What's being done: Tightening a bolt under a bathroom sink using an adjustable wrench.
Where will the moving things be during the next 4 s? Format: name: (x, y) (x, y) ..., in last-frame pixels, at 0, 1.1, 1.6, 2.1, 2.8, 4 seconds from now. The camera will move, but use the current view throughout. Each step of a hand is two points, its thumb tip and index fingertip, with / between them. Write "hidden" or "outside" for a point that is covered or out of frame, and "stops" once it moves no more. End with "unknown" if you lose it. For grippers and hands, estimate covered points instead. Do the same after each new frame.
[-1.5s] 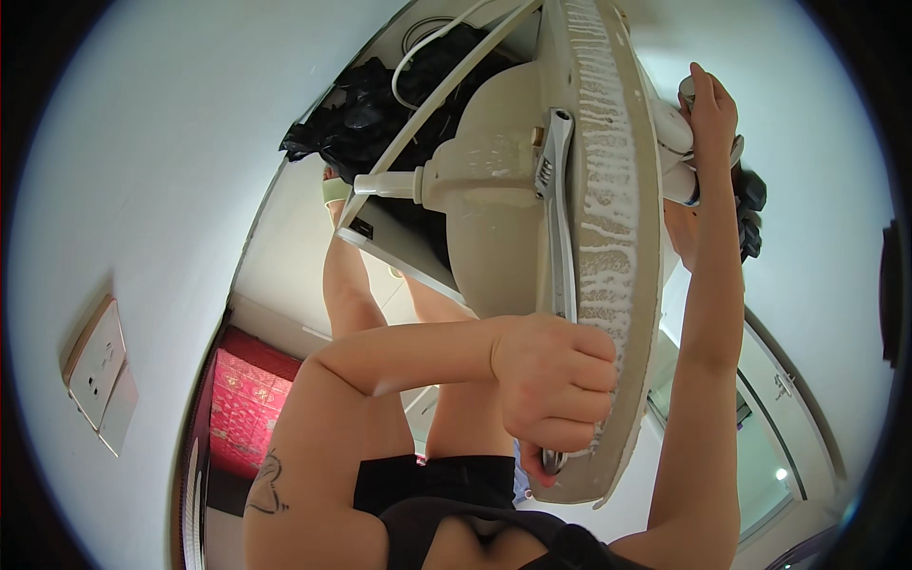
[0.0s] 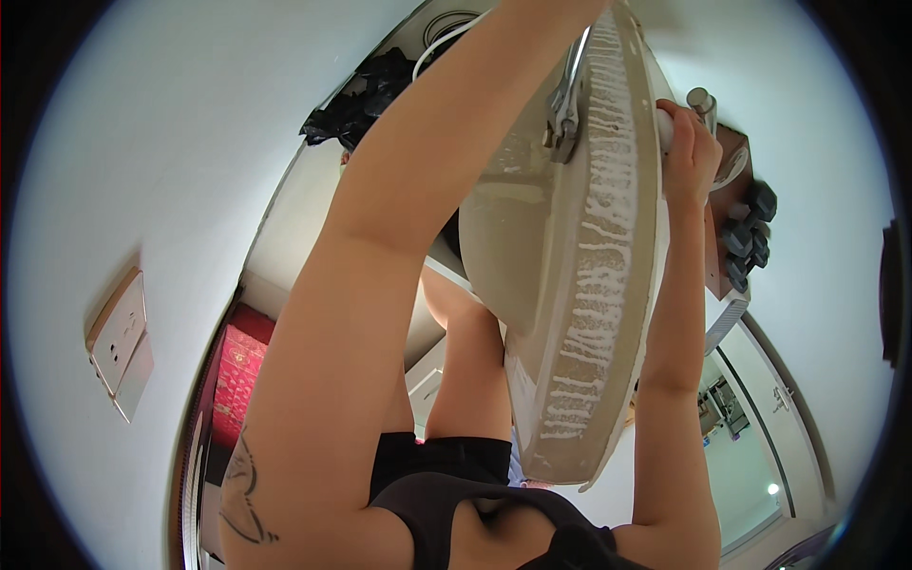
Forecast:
silver adjustable wrench: (576, 64) (480, 66) (414, 138) (561, 204) (623, 208) (587, 102)

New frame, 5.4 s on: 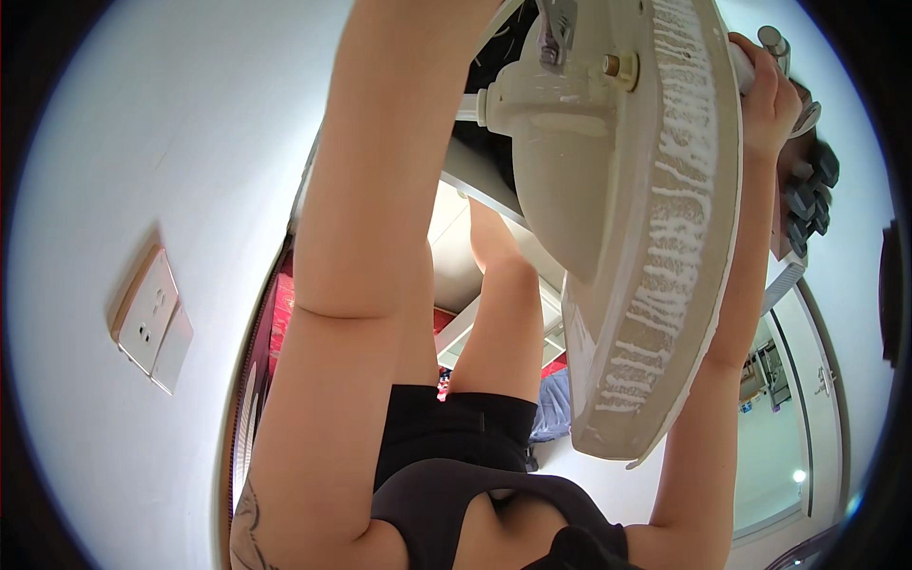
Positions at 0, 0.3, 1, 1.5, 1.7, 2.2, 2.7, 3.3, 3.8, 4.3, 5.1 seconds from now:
silver adjustable wrench: hidden hidden (789, 371) (733, 223) (624, 167) (549, 106) outside (710, 302) hidden (609, 4) (523, 4)
right hand: (737, 59)/(735, 38) (751, 48)/(728, 34) (762, 46)/(733, 38) (737, 44)/(716, 37) (723, 18)/(708, 33) outside/(664, 7) (736, 1)/(719, 16) (752, 51)/(722, 37) (740, 42)/(714, 30) (763, 66)/(736, 48) (739, 66)/(750, 52)

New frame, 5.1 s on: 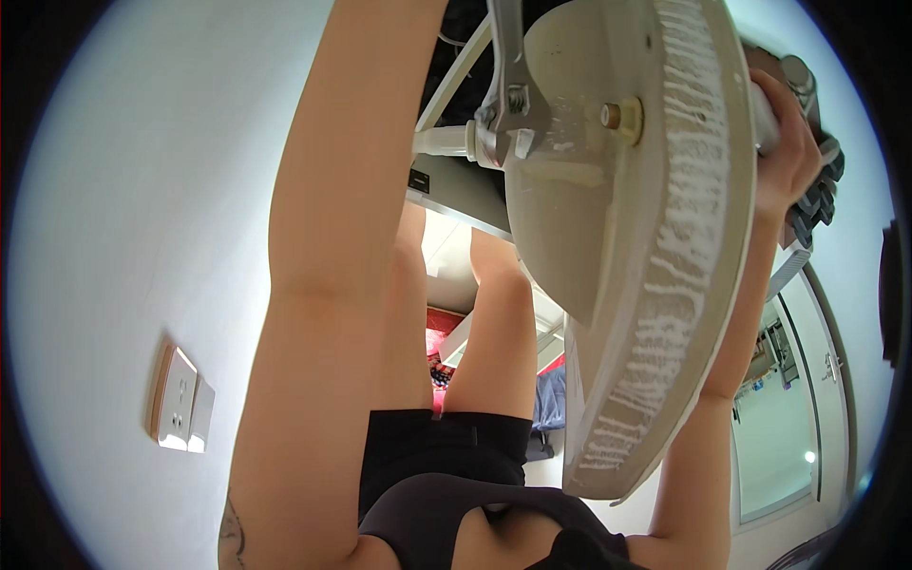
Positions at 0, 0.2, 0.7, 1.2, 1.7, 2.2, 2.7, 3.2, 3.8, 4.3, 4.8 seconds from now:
silver adjustable wrench: (506, 28) (440, 35) outside outside (635, 494) (589, 548) (733, 421) (616, 4) (614, 43) (585, 39) (479, 278)
yellowish plastic nut: (628, 120) (628, 120) (628, 120) (628, 120) hidden hidden hidden (758, 281) (637, 123) (641, 131) (641, 131)
right hand: (755, 101)/(767, 82) (751, 90)/(751, 67) (773, 73)/(739, 46) (765, 64)/(732, 38) (757, 60)/(726, 42) (761, 65)/(727, 46) (772, 73)/(735, 48) (767, 82)/(734, 60) (782, 110)/(747, 80) (787, 115)/(752, 83) (765, 72)/(730, 51)

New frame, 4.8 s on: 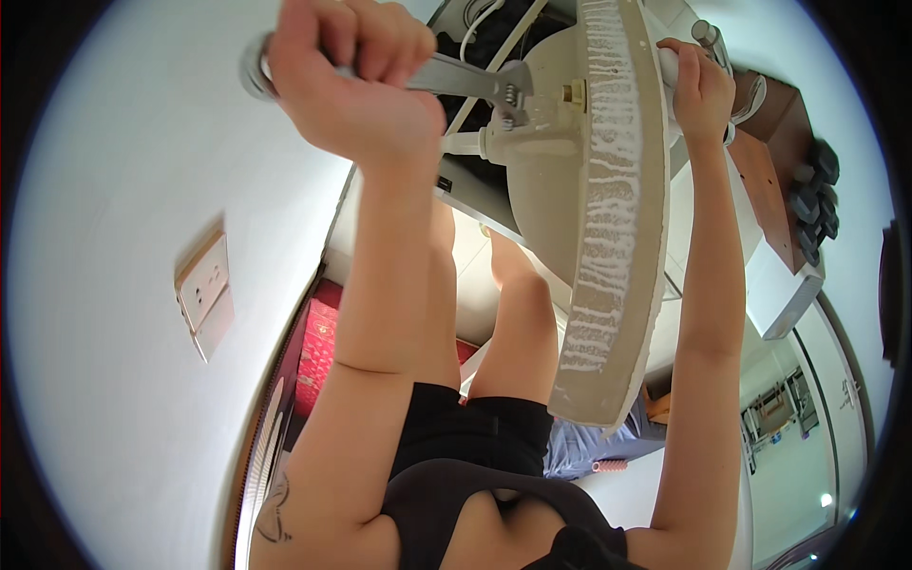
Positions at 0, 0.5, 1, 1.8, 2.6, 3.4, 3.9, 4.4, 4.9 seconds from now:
silver adjustable wrench: (435, 74) (409, 172) (538, 234) (469, 170) (563, 196) (571, 74) (585, 70) (489, 44) (452, 89)
yellowish plastic nut: (577, 95) (577, 95) (577, 95) (577, 95) hidden hidden (608, 141) (573, 95) (573, 95)
left hand: (291, 13)/(334, 55) (402, 104)/(455, 147) (589, 174)/(559, 196) (432, 191)/(474, 196) (619, 272)/(586, 259) outside outside outside (320, 68)/(384, 87)
right hand: (683, 47)/(662, 44) (681, 43)/(662, 39) (675, 40)/(655, 38) (683, 46)/(662, 42) (681, 45)/(659, 42) (688, 54)/(665, 49) (694, 69)/(679, 63) (692, 64)/(678, 59) (687, 48)/(664, 42)

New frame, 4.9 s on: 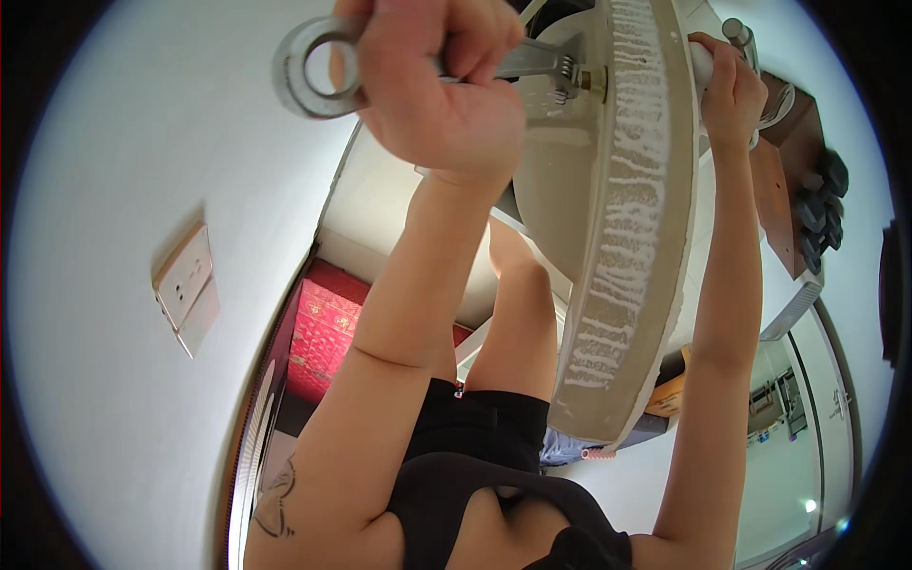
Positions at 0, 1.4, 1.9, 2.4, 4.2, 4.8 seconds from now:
silver adjustable wrench: (477, 61) (624, 269) (790, 79) hidden (485, 39) (504, 101)
left hand: (309, 30)/(390, 55) (679, 297)/(632, 278) unknown
right hand: (722, 47)/(697, 37) (721, 38)/(695, 30) (711, 55)/(703, 56) (728, 57)/(701, 47) (708, 64)/(712, 43) (725, 54)/(707, 43)

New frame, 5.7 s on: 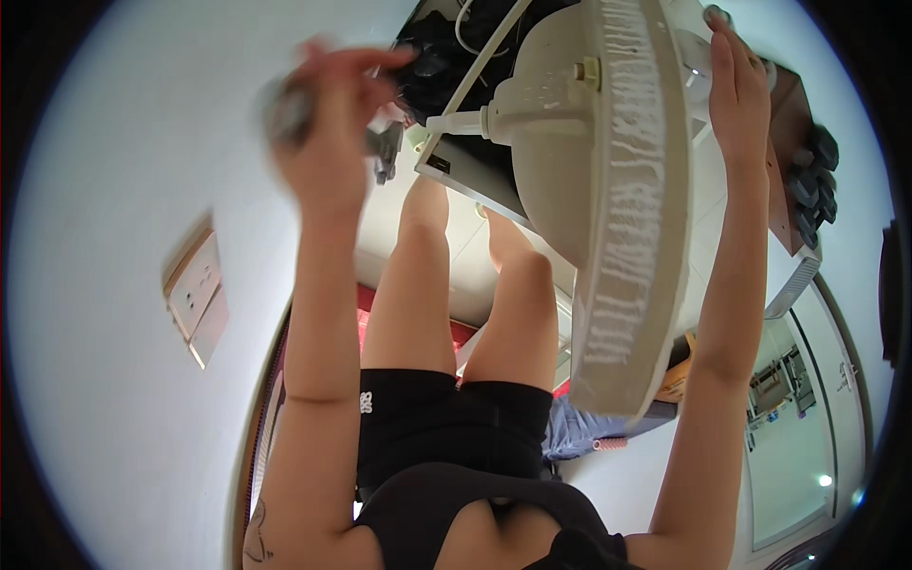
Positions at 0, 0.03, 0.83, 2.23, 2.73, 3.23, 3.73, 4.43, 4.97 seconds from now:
silver adjustable wrench: (342, 131) (319, 164) outside (502, 557) (375, 218) (536, 197) (525, 183) (549, 194) (545, 189)
left hand: (355, 36)/(423, 56) (258, 91)/(358, 93) outside outside/(457, 529) (310, 170)/(374, 216) (559, 201)/(552, 207) (559, 195)/(549, 201) (583, 235)/(556, 228) (573, 238)/(550, 229)

